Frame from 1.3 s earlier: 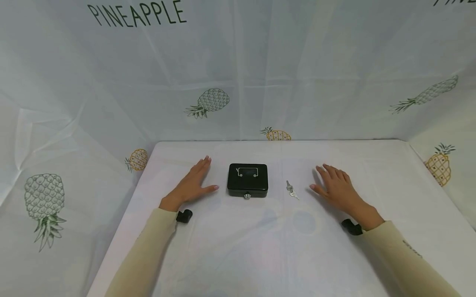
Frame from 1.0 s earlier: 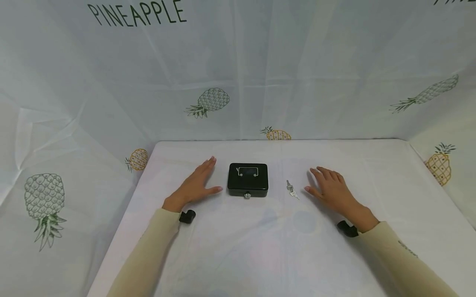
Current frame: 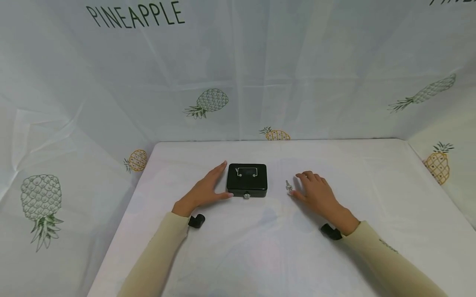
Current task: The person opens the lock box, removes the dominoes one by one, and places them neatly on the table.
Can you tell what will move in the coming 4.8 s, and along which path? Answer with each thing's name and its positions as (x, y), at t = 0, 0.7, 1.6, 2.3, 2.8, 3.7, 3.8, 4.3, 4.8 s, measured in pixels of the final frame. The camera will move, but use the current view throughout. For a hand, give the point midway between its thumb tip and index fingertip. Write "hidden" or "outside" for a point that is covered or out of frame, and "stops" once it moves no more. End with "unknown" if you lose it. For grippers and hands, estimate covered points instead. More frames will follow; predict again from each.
small silver keys on a ring: (289, 187) (289, 187) (289, 185) (287, 184) (284, 185) (268, 196) (266, 196) (258, 197) (253, 194)
right hand: (298, 186) (295, 188) (295, 189) (292, 191) (289, 192) (275, 203) (272, 204) (262, 204) (257, 200)

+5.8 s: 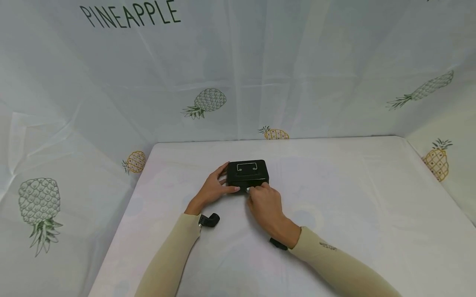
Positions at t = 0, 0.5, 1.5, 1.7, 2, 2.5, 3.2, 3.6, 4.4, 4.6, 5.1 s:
small silver keys on a ring: (249, 191) hidden hidden (249, 192) (250, 194) (248, 203) stops
right hand: (253, 199) (252, 195) (251, 199) (252, 199) (251, 201) (254, 199) (265, 184) (262, 183) stops

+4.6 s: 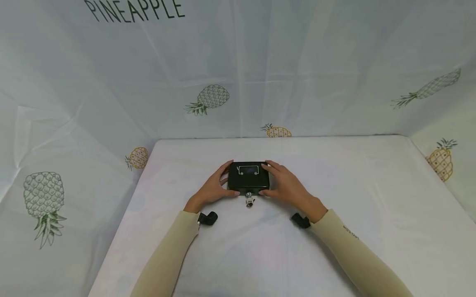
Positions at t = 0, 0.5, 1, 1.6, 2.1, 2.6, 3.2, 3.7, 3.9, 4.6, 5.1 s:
black metal lock box: (248, 178) (249, 177) (249, 177) (249, 177) (249, 176) (250, 176) (249, 174) (248, 171) (248, 170) stops
left hand: (237, 178) (236, 177) (236, 175) (236, 174) (236, 169) (232, 164) (230, 159) (229, 156) (227, 156) (228, 157) (231, 160)
right hand: (263, 180) (263, 178) (264, 176) (263, 175) (263, 171) (263, 165) (269, 158) (269, 155) (268, 156) (265, 158) (264, 160)

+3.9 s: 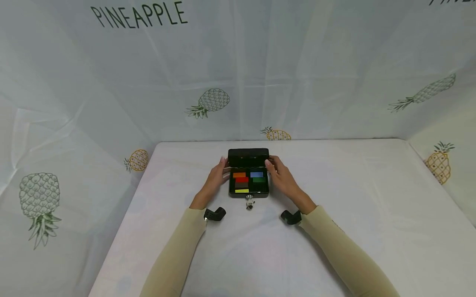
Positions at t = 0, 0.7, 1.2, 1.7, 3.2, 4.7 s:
left hand: (227, 158) (228, 160) (231, 163) (236, 180) stops
right hand: (268, 158) (265, 161) (264, 162) (267, 166) (244, 174) (247, 176)

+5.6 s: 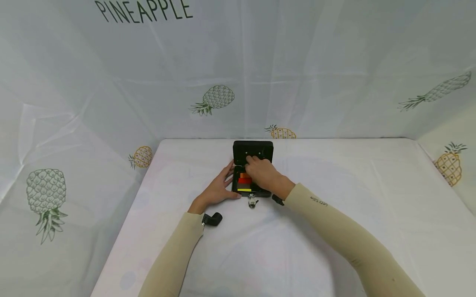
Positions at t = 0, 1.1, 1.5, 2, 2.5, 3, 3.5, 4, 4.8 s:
orange domino: (245, 175) (253, 173) (259, 172) (277, 172) (294, 175) (298, 174) stops
right hand: (251, 174) (260, 173) (269, 174) (288, 176) (306, 178) (309, 178) (306, 177) (296, 180) (263, 182)

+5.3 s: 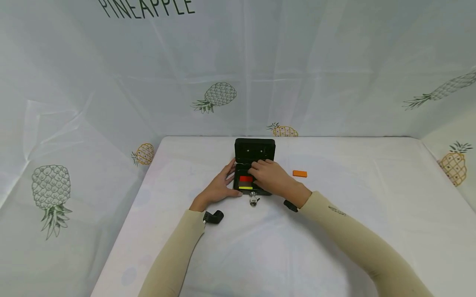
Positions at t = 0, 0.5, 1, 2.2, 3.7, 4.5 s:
red domino: (246, 178) (246, 178) (245, 178) (264, 172) (320, 175) (318, 174)
right hand: (254, 179) (250, 180) (249, 179) (271, 174) (329, 178) (326, 177)

